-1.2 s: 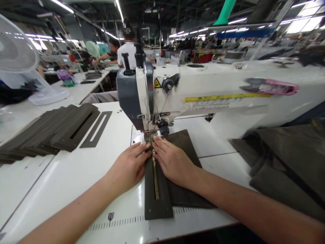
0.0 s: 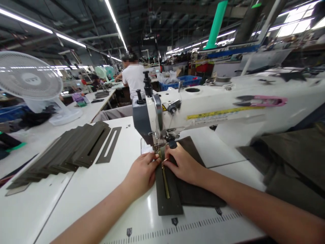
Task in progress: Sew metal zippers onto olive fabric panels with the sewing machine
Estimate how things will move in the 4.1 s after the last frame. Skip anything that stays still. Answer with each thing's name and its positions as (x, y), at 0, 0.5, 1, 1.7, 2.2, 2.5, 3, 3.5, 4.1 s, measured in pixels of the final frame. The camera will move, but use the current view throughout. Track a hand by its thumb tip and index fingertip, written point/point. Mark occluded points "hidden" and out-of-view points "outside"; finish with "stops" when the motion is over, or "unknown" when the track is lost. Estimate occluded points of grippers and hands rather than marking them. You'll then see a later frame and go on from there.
olive fabric panel with metal zipper: (182, 176) (183, 175) (181, 165) (177, 157) (177, 158) (179, 158) (177, 152) (176, 155) (176, 149)
left hand: (154, 169)/(163, 163) (157, 187)/(166, 180) (159, 179)/(166, 173) (156, 166)/(162, 163) (154, 168)/(162, 164) (155, 175)/(163, 171) (155, 166)/(162, 162) (156, 172)/(161, 169) (157, 161)/(159, 160)
right hand: (166, 160)/(165, 160) (177, 207)/(163, 187) (174, 191)/(160, 183) (164, 158)/(164, 159) unknown

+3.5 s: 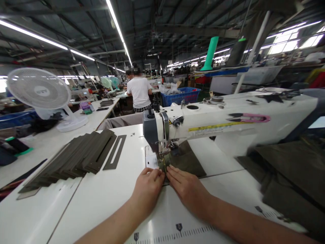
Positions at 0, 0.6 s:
left hand: (161, 177)/(166, 176) (162, 167)/(164, 167)
right hand: (173, 178)/(165, 173) (170, 166)/(163, 165)

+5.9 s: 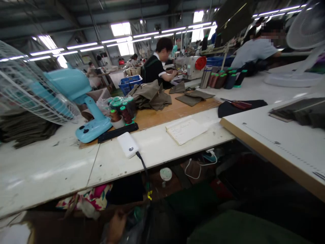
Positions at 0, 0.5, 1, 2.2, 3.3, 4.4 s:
clear plastic bag of thread cones: (135, 224) hidden hidden outside outside outside

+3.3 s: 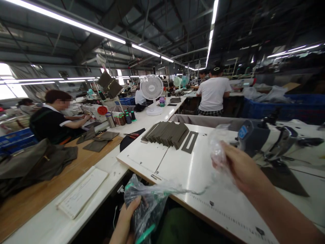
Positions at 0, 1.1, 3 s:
clear plastic bag of thread cones: (147, 209) (148, 207) (143, 222)
left hand: (141, 195)/(142, 191) (136, 190)/(141, 184) (133, 193)/(145, 192)
right hand: (212, 148)/(208, 151) (172, 182)/(174, 199) (153, 216)/(153, 211)

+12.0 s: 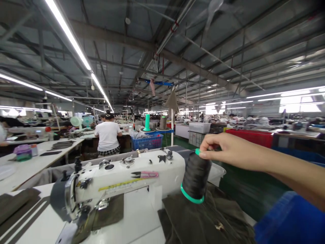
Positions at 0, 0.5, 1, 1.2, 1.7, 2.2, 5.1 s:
full dark thread cone with green core: (196, 176) (194, 166) (185, 152) (166, 136) (149, 109) (143, 102) (149, 115)
empty green thread cone: (147, 123) (147, 123) (143, 120) (143, 121) (144, 114) (114, 85) hidden
right hand: (197, 155)/(203, 157) (199, 145)/(202, 146) (183, 126)/(193, 131) (167, 118)/(175, 121) (152, 100)/(155, 102) (144, 97)/(146, 98) unknown

